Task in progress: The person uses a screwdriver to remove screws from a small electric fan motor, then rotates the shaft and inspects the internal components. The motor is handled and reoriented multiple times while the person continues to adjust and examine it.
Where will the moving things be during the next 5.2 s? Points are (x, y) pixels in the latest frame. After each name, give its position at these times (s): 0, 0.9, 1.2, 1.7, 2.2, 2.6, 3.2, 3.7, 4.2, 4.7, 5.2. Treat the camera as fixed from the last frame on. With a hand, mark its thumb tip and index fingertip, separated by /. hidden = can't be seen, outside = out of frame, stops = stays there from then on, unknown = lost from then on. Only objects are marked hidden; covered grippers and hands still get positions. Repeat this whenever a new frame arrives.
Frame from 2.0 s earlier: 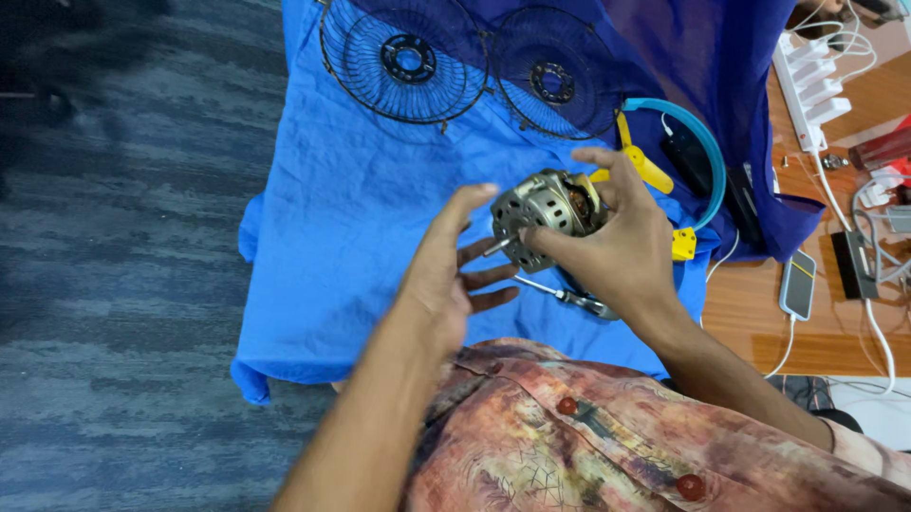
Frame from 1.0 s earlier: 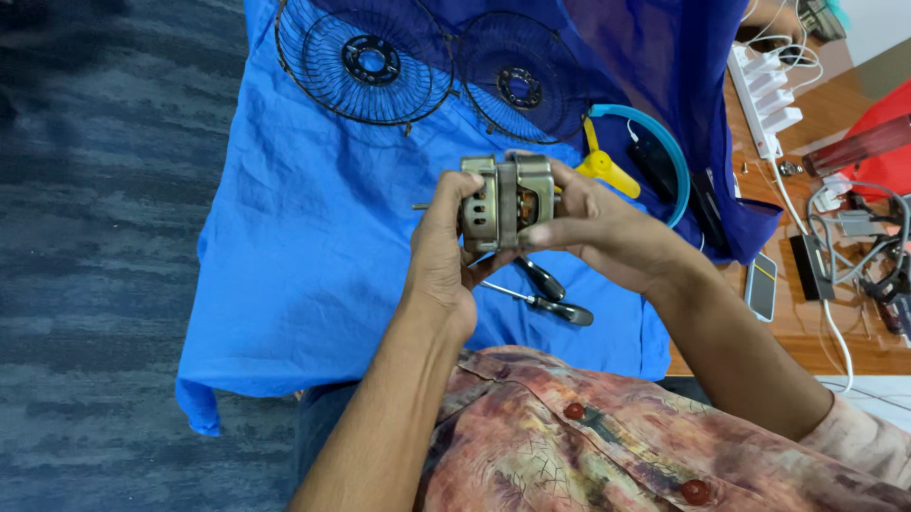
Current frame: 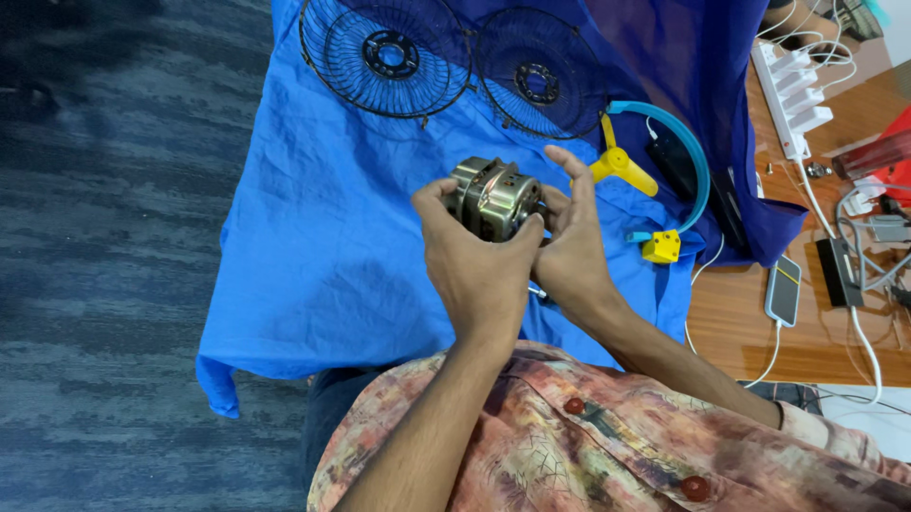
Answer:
metal fan motor: (494, 199) (441, 228) (448, 222) (423, 219) (418, 222) (416, 223) (404, 221) (411, 213) (408, 219) (408, 225) (401, 191)
long black-handled screwdriver: hidden (521, 245) (525, 234) (532, 237) (527, 238) (520, 249) (511, 257) (516, 256) (512, 253) (506, 250) (526, 206)
left hand: (539, 215)/(459, 182) (469, 222)/(414, 210) (477, 225)/(420, 207) (456, 220)/(404, 200) (449, 231)/(408, 204) (437, 229)/(403, 203) (424, 227)/(391, 200) (431, 223)/(396, 195) (435, 225)/(396, 193) (428, 232)/(396, 199) (434, 197)/(383, 168)
right hand: (501, 240)/(551, 151) (526, 260)/(540, 233) (525, 251)/(534, 241) (556, 256)/(548, 231) (557, 264)/(553, 234) (558, 270)/(554, 264) (545, 252)/(544, 283) (547, 259)/(537, 269) (545, 253)/(534, 264) (519, 260)/(514, 256) (549, 213)/(547, 232)

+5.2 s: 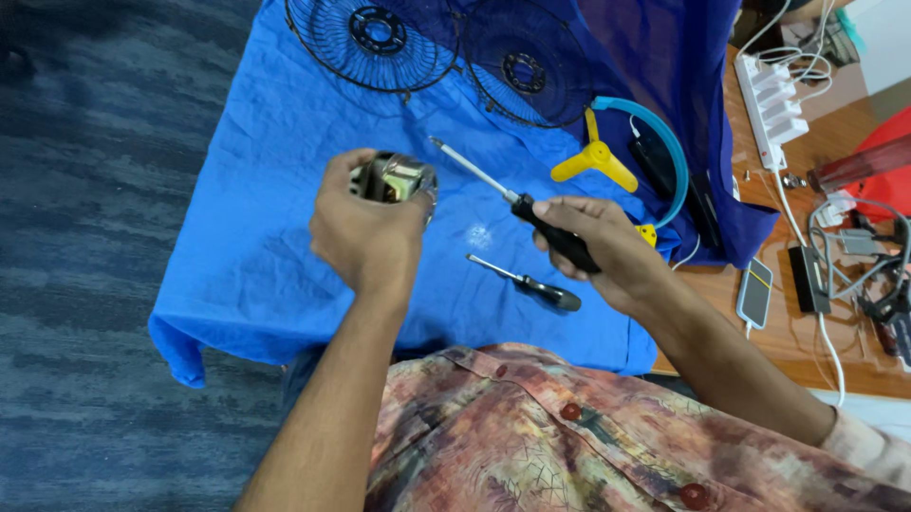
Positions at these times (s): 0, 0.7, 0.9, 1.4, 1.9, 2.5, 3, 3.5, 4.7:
metal fan motor: (394, 182) (429, 229) (436, 223) (465, 220) (462, 230) stops
long black-handled screwdriver: (520, 205) (510, 234) (508, 231) (511, 231) (517, 231) (517, 231) (517, 231) (517, 231) hidden
small silver bolt: (556, 212) (556, 212) (556, 212) (556, 212) (556, 212) (556, 212) (556, 212) (546, 194) hidden
left hand: (428, 191)/(377, 160) (437, 238)/(388, 203) (443, 241)/(393, 199) (461, 257)/(427, 205) (444, 243)/(437, 226) (438, 237)/(423, 224) (422, 240)/(406, 241) (394, 231)/(408, 252) (531, 215)/(530, 202)
right hand: (542, 213)/(539, 232) (521, 248)/(523, 231) (514, 241)/(523, 221) (477, 212)/(449, 217) (444, 260)/(483, 220) (447, 257)/(480, 230) (536, 218)/(531, 225) (557, 210)/(558, 204) (564, 196)/(537, 216)

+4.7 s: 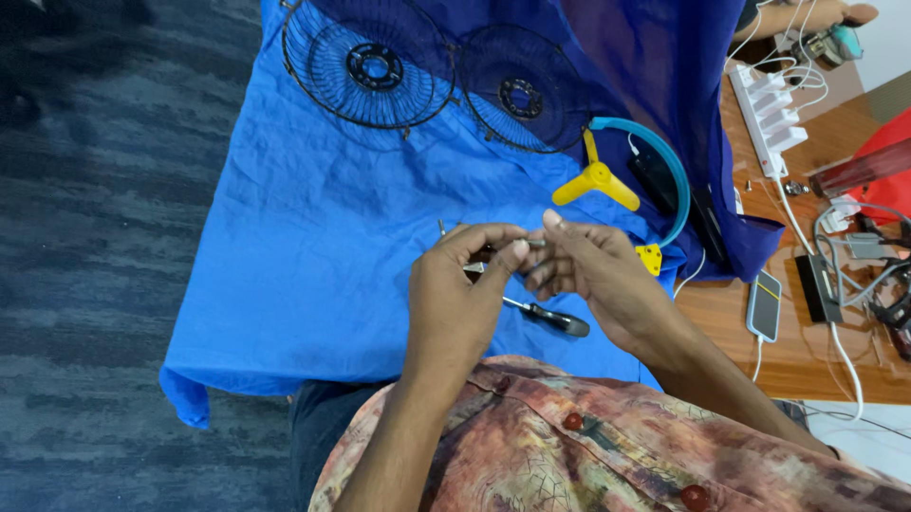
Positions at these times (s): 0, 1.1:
right hand: (553, 224)/(528, 243) (543, 228)/(524, 263)

